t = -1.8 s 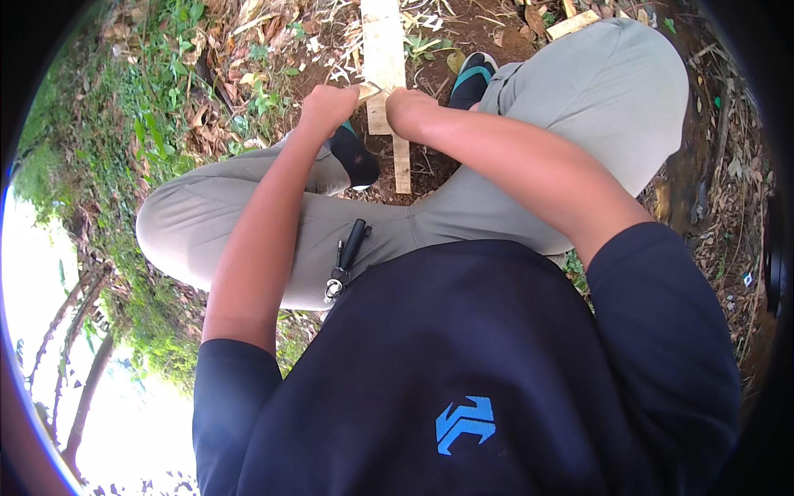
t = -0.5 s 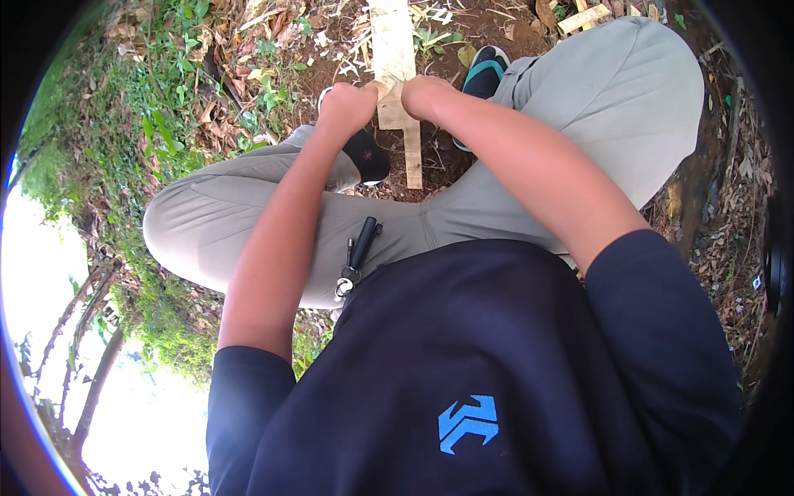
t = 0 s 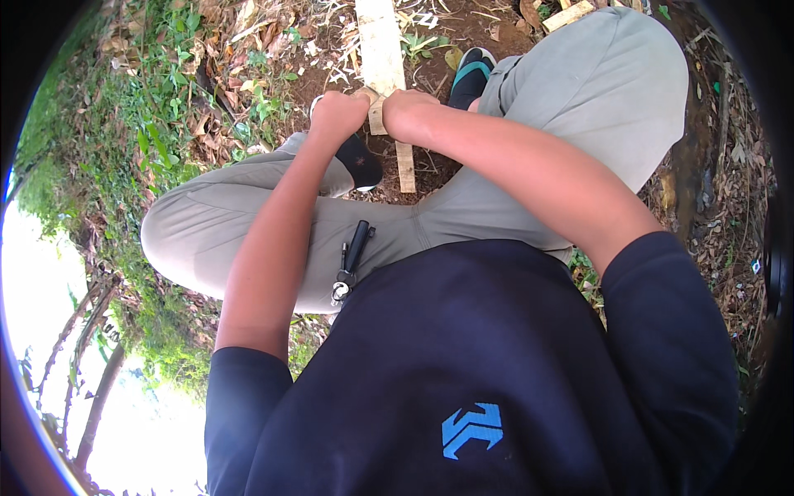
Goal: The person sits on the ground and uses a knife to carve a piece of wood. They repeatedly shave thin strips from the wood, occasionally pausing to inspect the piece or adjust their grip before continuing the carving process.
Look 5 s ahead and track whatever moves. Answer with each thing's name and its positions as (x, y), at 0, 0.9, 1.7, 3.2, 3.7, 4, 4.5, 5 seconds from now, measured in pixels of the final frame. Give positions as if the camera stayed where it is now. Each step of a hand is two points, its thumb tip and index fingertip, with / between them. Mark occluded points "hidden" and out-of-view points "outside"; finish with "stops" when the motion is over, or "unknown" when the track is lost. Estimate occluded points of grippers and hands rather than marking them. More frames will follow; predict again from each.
curved knife with wooden handle: (382, 95) (376, 96) (380, 97) (381, 94) (380, 97) (384, 97) (388, 93) (389, 45)
left hand: (359, 100)/(347, 111) (347, 98)/(336, 110) (358, 98)/(346, 114) (351, 92)/(336, 111) (347, 89)/(335, 109) (346, 88)/(335, 112) (357, 89)/(344, 109) (360, 93)/(346, 114)
right hand: (403, 128)/(405, 119) (396, 135)/(395, 120) (404, 130)/(402, 126) (394, 137)/(400, 121) (402, 135)/(404, 131) (403, 139)/(405, 130) (406, 126)/(404, 123) (417, 76)/(417, 71)

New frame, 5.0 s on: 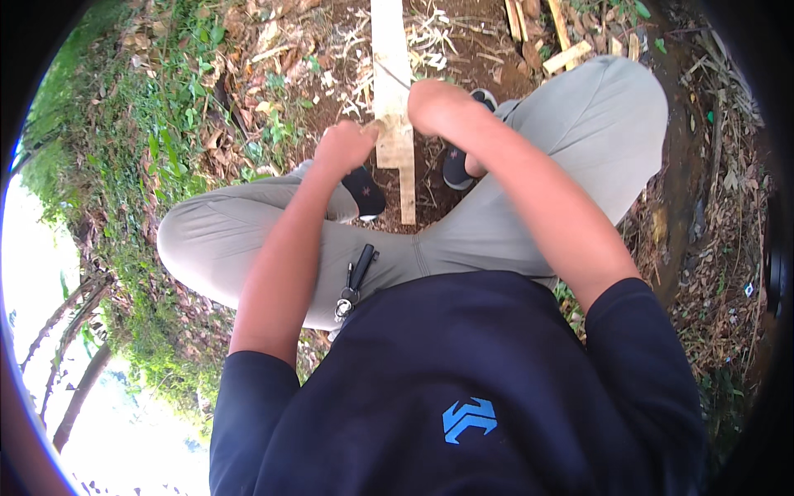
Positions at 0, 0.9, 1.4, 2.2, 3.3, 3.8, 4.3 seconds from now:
short pale wooden slat: (377, 128) outside outside outside (351, 0) (331, 16) outside
curved knife with wooden handle: (406, 84) outside outside outside outside outside outside
left hand: (375, 126)/(360, 144) (357, 24)/(361, 7) (349, 28)/(379, 23) (375, 45)/(367, 27) (304, 15)/(285, 18) (269, 12)/(259, 19) (349, 27)/(354, 22)
right hand: (429, 115)/(428, 110) outside outside outside outside (412, 10)/(430, 1) outside

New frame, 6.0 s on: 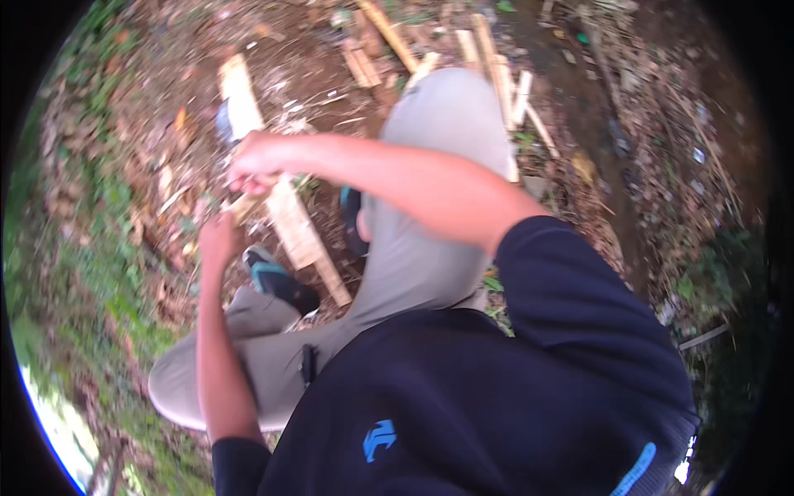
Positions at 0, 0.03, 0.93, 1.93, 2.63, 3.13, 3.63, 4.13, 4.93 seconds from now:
curved knife with wooden handle: (231, 134) (234, 131) (273, 184) (267, 216) (279, 205) (278, 201) (264, 213) (260, 217) (237, 156)
left hand: (232, 216)/(232, 224) (237, 220)/(234, 225) (248, 218)/(235, 231) (251, 229)/(251, 226) (255, 228)/(253, 234) (255, 219)/(252, 230) (242, 215)/(248, 229) (235, 217)/(238, 228) (187, 193)/(203, 195)
right hand: (236, 182)/(240, 186) (239, 183)/(243, 187) (299, 193)/(297, 191) (296, 233)/(300, 231) (301, 218)/(300, 208) (302, 210)/(300, 199) (296, 231)/(293, 221) (281, 228)/(284, 224) (256, 202)/(256, 165)

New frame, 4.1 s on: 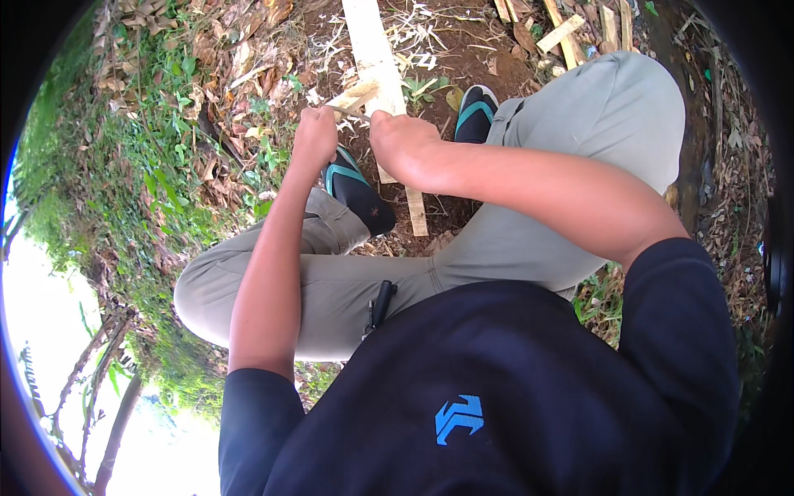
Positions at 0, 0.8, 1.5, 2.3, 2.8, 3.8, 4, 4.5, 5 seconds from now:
short pale wooden slat: (349, 99) (347, 84) (356, 102) (334, 96) (374, 140) (377, 146) (378, 142) (378, 145) (372, 146)
curved knife with wooden handle: (365, 117) (357, 39) (385, 45) (435, 103) (402, 80) (399, 135) (401, 127) (396, 133) (388, 129)
left hand: (327, 109)/(325, 123) (277, 68)/(298, 75) (371, 136)/(351, 121) (333, 126)/(323, 140) (382, 164)/(356, 163) (377, 167)/(364, 168) (380, 169)/(369, 170) (375, 171)/(364, 163) (364, 171)/(356, 164)
right hand: (389, 137)/(392, 133) (371, 98)/(378, 56) (378, 63)/(398, 65) (442, 105)/(449, 106) (436, 98)/(434, 90) (425, 160)/(425, 143) (424, 153)/(424, 139) (429, 156)/(425, 148) (423, 166)/(416, 133)

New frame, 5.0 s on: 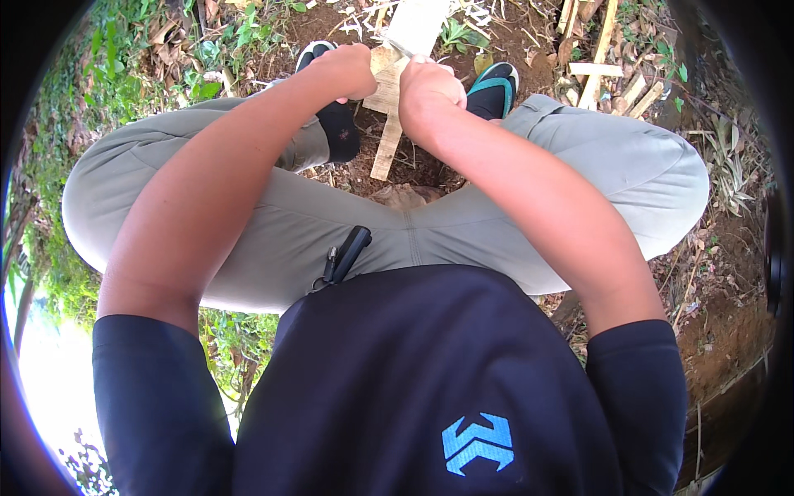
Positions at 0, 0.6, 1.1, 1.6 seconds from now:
curved knife with wooden handle: (408, 53) (417, 39) (420, 66) (408, 61)
left hand: (359, 84)/(350, 72) (368, 81)/(355, 70) (379, 78)/(362, 86) (368, 77)/(353, 78)
right hand: (425, 108)/(434, 73) (441, 78)/(438, 61) (444, 97)/(442, 90) (415, 106)/(428, 80)

